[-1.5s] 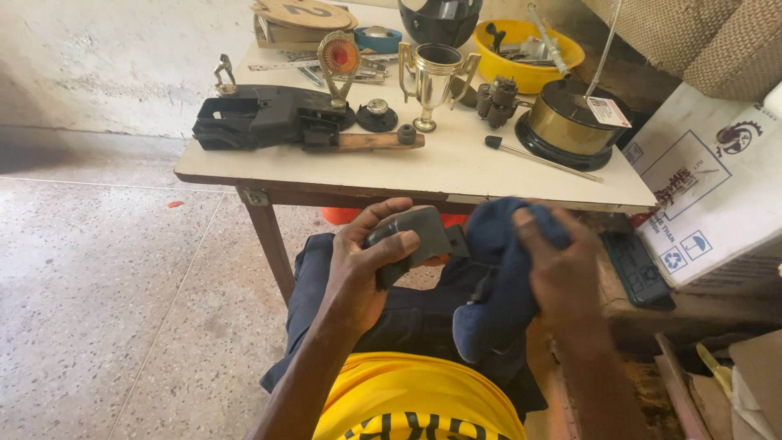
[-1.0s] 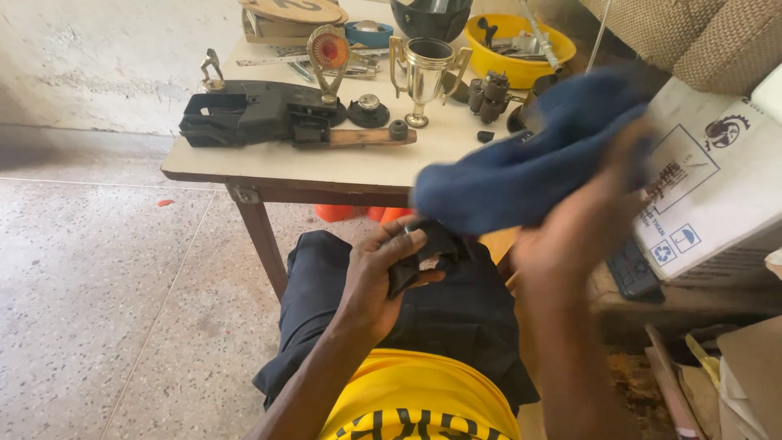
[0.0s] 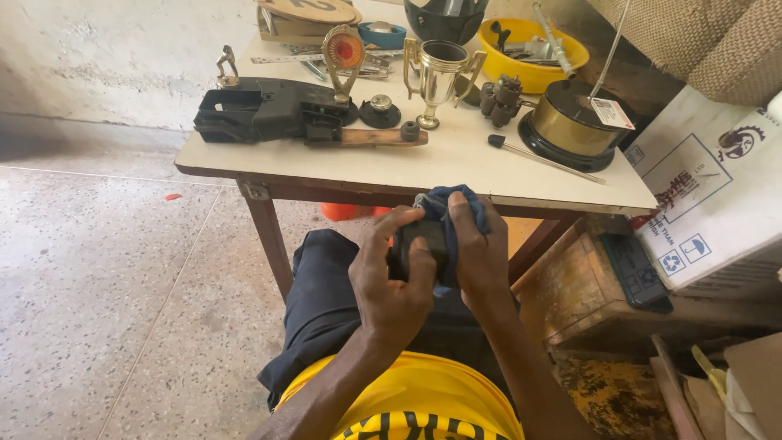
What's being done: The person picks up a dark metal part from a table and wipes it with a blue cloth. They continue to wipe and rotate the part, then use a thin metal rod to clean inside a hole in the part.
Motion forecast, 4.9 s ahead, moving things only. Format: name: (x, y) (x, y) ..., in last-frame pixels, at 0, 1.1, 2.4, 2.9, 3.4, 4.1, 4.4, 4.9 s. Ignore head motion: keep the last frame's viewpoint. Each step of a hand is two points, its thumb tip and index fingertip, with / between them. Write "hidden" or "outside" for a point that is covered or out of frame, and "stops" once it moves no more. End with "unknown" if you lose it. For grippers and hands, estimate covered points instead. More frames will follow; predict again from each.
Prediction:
dark hollow housing part: (419, 248) (392, 273) (436, 271) (449, 262) (452, 268) (443, 248) (437, 244) (430, 239)
blue cloth: (452, 220) (419, 233) (467, 223) (485, 236) (498, 230) (508, 235) (487, 291) (487, 271)
left hand: (419, 240)/(413, 212) (379, 220)/(387, 245) (421, 219)/(424, 201) (441, 258)/(435, 224) (419, 206)/(461, 220) (468, 268)/(436, 221) (461, 261)/(432, 221) (451, 229)/(428, 215)
right hand: (456, 193)/(444, 209) (400, 247)/(442, 201) (436, 232)/(487, 197) (478, 216)/(472, 231) (484, 222)/(482, 220) (484, 246)/(503, 215) (466, 299)/(469, 254) (459, 280)/(482, 235)

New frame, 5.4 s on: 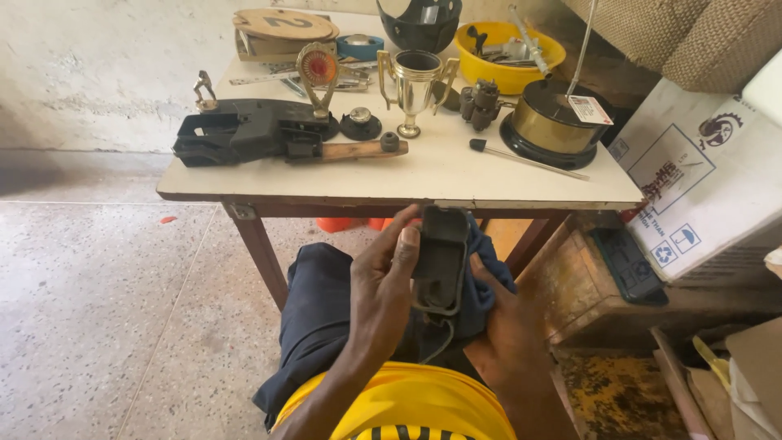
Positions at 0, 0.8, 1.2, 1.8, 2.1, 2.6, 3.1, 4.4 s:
dark hollow housing part: (440, 262) (406, 273) (400, 278) (384, 273) (403, 285) (402, 290) (419, 307) (379, 277)
blue cloth: (483, 275) (447, 303) (445, 305) (438, 310) (437, 335) (469, 314) (452, 300) (443, 323)
left hand: (411, 234)/(421, 207) (365, 230)/(414, 239) (372, 239)/(385, 249) (358, 230)/(368, 237) (380, 239)/(391, 252) (378, 239)/(396, 252) (416, 245)/(420, 245) (360, 234)/(367, 242)
right hand: (473, 252)/(448, 229) (439, 273)/(428, 265) (445, 273)/(426, 263) (448, 300)/(426, 304) (439, 309)/(437, 270) (461, 274)/(458, 247) (421, 269)/(418, 237) (464, 258)/(456, 241)

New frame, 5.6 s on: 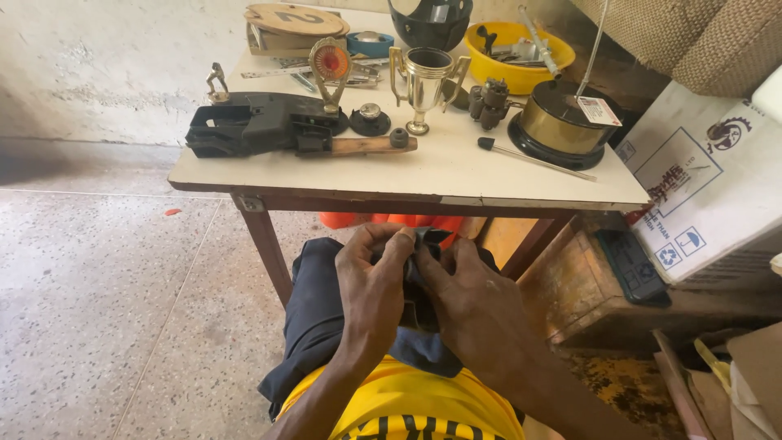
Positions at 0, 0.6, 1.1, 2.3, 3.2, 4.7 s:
dark hollow housing part: (417, 287) (415, 278) (405, 262) (402, 262) (428, 270) (419, 247)
blue cloth: (430, 324) (438, 340) (524, 313) (494, 286) (469, 301) (476, 301)
left hand: (407, 233)/(413, 237) (410, 243)/(414, 231) (385, 217)/(409, 219) (381, 221)/(394, 227) (426, 240)/(426, 218) (373, 214)/(399, 224)
right hand: (423, 291)/(409, 240) (429, 294)/(424, 303) (557, 230)/(529, 227) (506, 214)/(510, 211) (454, 258)/(461, 252) (464, 253)/(475, 234)

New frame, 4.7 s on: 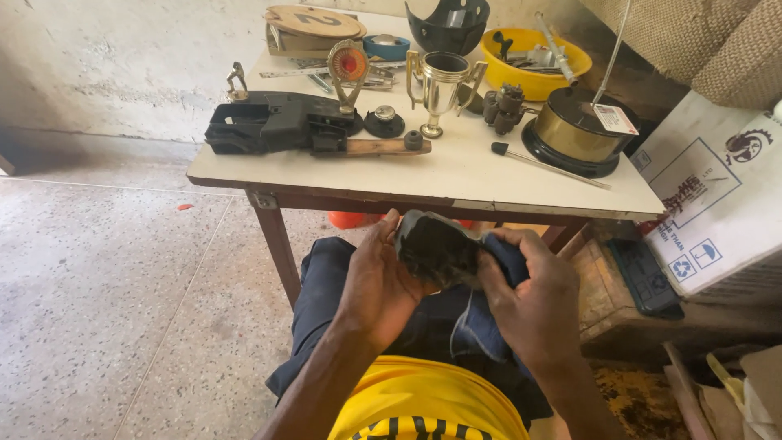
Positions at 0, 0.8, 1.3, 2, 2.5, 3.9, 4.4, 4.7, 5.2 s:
dark hollow housing part: (436, 249) (433, 243) (430, 249) (439, 249) (414, 228) (418, 227) (420, 225) (430, 226) (468, 239)
blue cloth: (491, 306) (436, 313) (425, 332) (424, 335) (444, 356) (417, 335) (458, 328) (478, 320) (468, 321)
left hand: (392, 215)/(418, 225) (409, 232)/(416, 222) (411, 236)/(414, 235) (417, 238)/(425, 227) (374, 207)/(404, 192) (393, 210)/(396, 232) (374, 184)/(393, 190) (372, 186)/(406, 195) (463, 256)/(463, 206)
right hand: (481, 256)/(492, 238) (436, 277)/(440, 257) (419, 311)/(408, 263) (425, 296)/(402, 260) (470, 335)/(446, 312) (446, 325)/(457, 250) (513, 302)/(515, 282) (520, 280)/(511, 256) (468, 247)/(463, 230)

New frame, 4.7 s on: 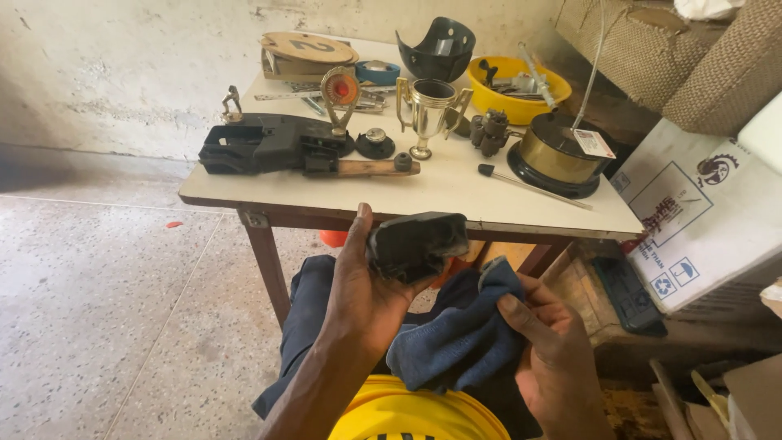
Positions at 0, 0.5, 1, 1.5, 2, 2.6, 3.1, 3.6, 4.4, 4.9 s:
dark hollow housing part: (415, 247) (452, 260) (458, 267) (450, 273) (415, 250) (421, 254) (429, 273) (390, 239) (440, 255) (411, 252)
blue cloth: (464, 339) (454, 339) (452, 344) (451, 342) (460, 328) (448, 299) (423, 352) (449, 328) (450, 337) (455, 334)
left hand: (360, 209)/(392, 217) (447, 276)/(447, 228) (453, 299)/(445, 233) (440, 301)/(440, 242) (389, 240)/(405, 219) (404, 242)/(416, 242) (428, 263)/(436, 264) (371, 218)/(381, 208) (423, 251)/(423, 224) (384, 241)/(423, 225)
right hand: (504, 299)/(496, 275) (452, 268)/(448, 251) (472, 262)/(460, 249) (480, 277)/(469, 292) (506, 281)/(507, 284) (443, 311)/(433, 278) (426, 332)/(430, 268) (478, 292)/(496, 251) (457, 273)/(458, 296) (485, 323)/(468, 298)

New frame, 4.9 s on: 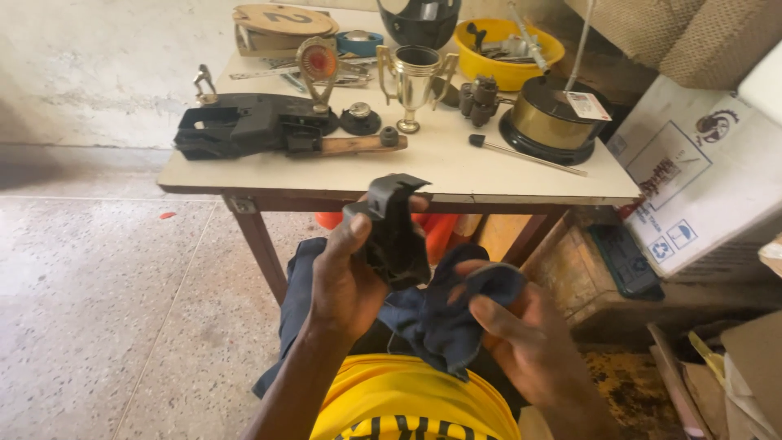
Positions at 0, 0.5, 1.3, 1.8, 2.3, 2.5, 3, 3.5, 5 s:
dark hollow housing part: (393, 230) (411, 236) (419, 237) (403, 232) (406, 228) (394, 221) (376, 224) (401, 215) (377, 225)
blue cloth: (446, 312) (435, 307) (416, 342) (411, 336) (398, 351) (406, 335) (433, 344) (401, 335) (424, 332)
left hand: (363, 220)/(406, 201) (403, 257)/(416, 198) (423, 248)/(430, 200) (412, 235)/(415, 207) (431, 224)/(423, 210) (403, 220)/(408, 193) (342, 190)/(401, 182) (420, 212)/(420, 191) (337, 188)/(404, 178)
right hand: (476, 299)/(459, 274) (448, 284)/(454, 263) (392, 369)/(370, 288) (393, 340)/(391, 276) (375, 333)/(373, 313) (388, 324)/(380, 317) (463, 311)/(446, 337) (422, 351)/(407, 297) (433, 300)/(420, 291)

